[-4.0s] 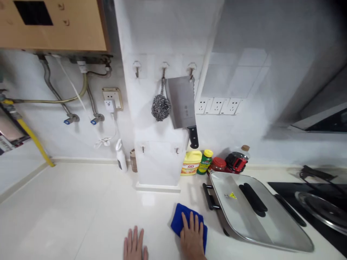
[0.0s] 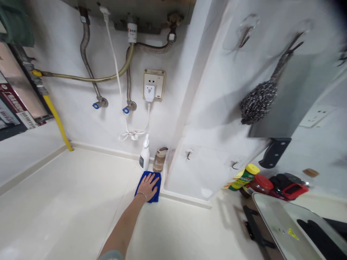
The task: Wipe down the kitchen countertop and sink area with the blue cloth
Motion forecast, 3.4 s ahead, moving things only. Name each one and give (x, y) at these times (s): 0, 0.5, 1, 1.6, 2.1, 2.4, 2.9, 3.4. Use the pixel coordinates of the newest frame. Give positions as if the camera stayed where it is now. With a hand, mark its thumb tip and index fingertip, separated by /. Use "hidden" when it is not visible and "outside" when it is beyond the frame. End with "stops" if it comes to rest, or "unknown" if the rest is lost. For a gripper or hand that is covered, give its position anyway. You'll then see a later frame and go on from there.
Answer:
blue cloth: (148, 186) (147, 195) (146, 245) outside outside outside outside outside
left hand: (155, 187)/(158, 178) (153, 197)/(156, 185) (156, 249)/(160, 229) outside outside outside outside outside

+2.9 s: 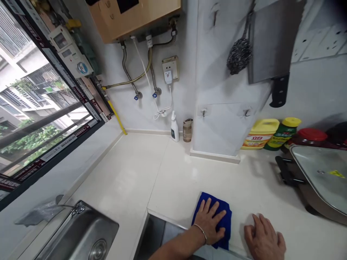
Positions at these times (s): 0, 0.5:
blue cloth: (213, 220) (159, 201)
left hand: (227, 232)/(225, 211) (164, 206)/(166, 191)

